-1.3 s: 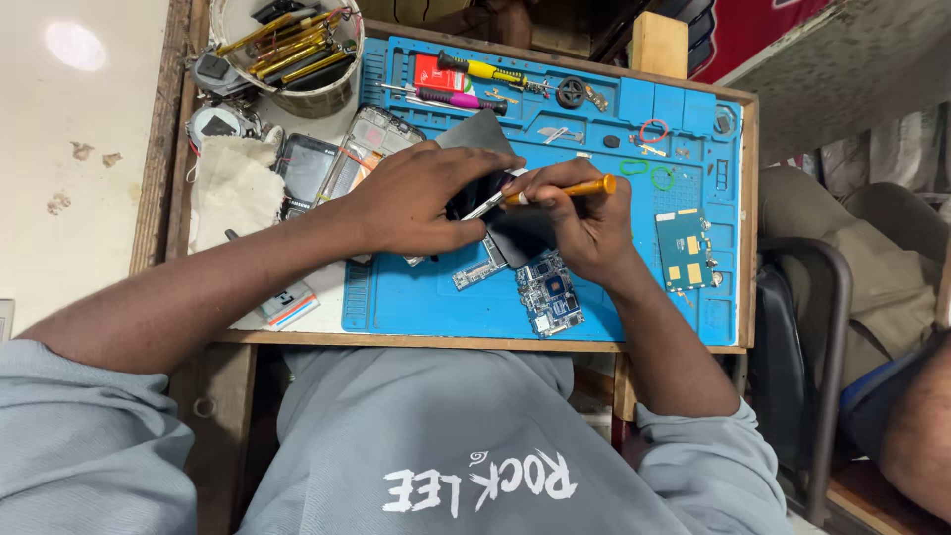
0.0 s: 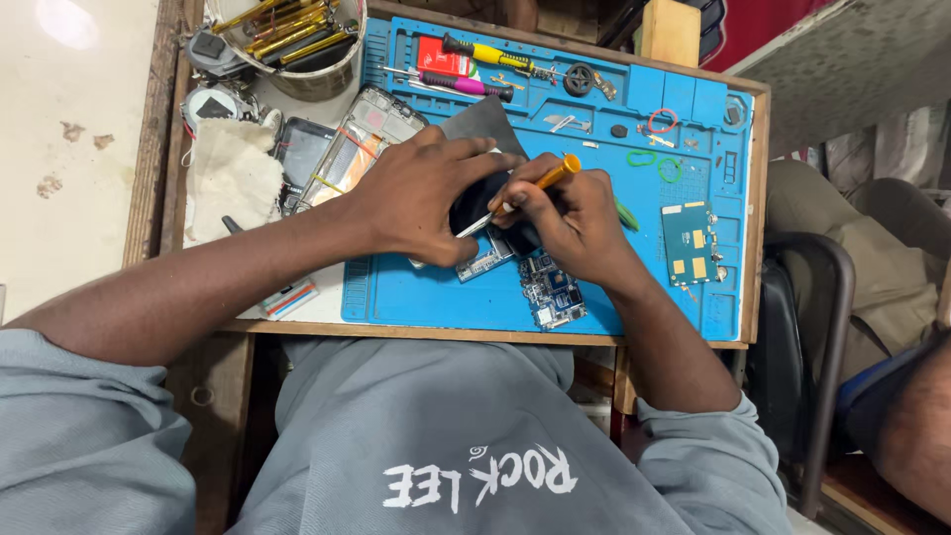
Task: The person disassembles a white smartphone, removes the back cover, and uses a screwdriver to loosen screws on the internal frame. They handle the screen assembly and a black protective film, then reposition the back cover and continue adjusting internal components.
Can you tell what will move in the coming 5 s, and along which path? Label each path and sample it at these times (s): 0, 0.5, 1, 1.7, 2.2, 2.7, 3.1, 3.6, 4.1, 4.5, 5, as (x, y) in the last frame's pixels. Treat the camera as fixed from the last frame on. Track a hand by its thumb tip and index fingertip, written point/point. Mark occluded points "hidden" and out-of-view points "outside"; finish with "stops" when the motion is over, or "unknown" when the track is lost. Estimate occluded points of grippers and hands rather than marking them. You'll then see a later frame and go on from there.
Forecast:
white smartphone: (470, 211) (471, 209) (461, 200) (457, 197) (456, 200) (457, 201) (456, 202) (461, 186) (479, 207) (475, 204) (491, 217)
orange screwdriver: (541, 183) (550, 207) (554, 216) (552, 215) (570, 179) (573, 173) (548, 187) (547, 185) (566, 173) (568, 166) (563, 165)
left hand: (463, 248)/(509, 157) (462, 247)/(511, 148) (464, 242)/(502, 157) (468, 210)/(508, 156) (467, 214)/(510, 162) (468, 215)/(511, 161) (467, 215)/(507, 161) (416, 264)/(477, 167) (439, 240)/(490, 185) (439, 231)/(482, 192) (446, 232)/(489, 207)
right hand: (518, 184)/(508, 198) (517, 214)/(510, 211) (520, 222)/(511, 216) (519, 223)/(510, 213) (557, 182)/(545, 178) (562, 171)/(549, 175) (530, 190)/(522, 190) (523, 184)/(513, 185) (552, 175)/(540, 177) (556, 160)/(545, 165) (547, 165)/(533, 172)

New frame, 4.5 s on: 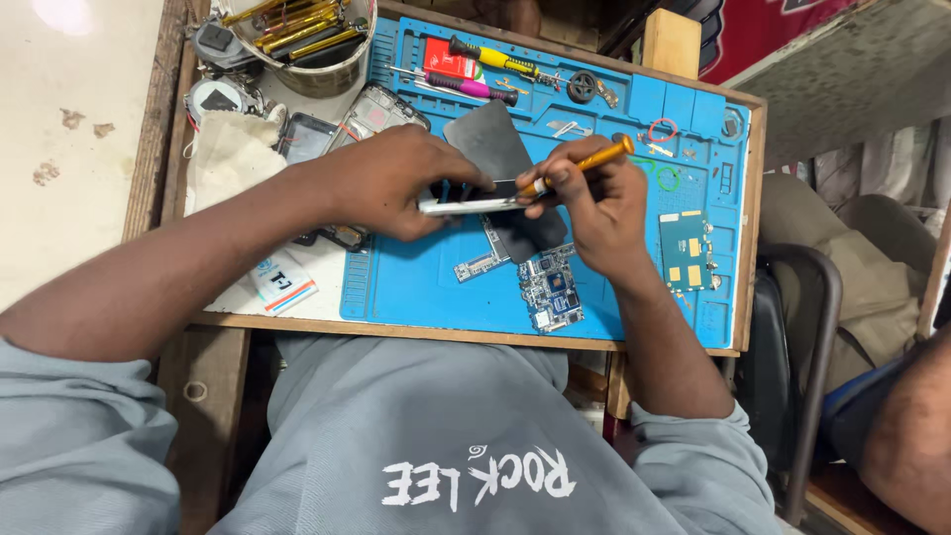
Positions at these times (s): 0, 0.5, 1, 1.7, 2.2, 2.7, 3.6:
white smartphone: (478, 204) (494, 217) (493, 214) (512, 232) (507, 249) (512, 228) (500, 243)
orange screwdriver: (574, 168) (568, 167) (567, 199) (572, 176) (565, 202) (593, 180) (588, 226)
left hand: (442, 229)/(486, 191) (448, 231)/(492, 207) (451, 227)/(492, 200) (461, 243)/(498, 220) (472, 266)/(483, 243) (480, 231)/(504, 215) (478, 245)/(500, 223)
right hand: (562, 162)/(550, 167) (553, 167)/(537, 173) (536, 201)/(529, 200) (550, 183)/(540, 183) (542, 217)/(536, 210) (594, 175)/(574, 175) (575, 239)/(562, 223)

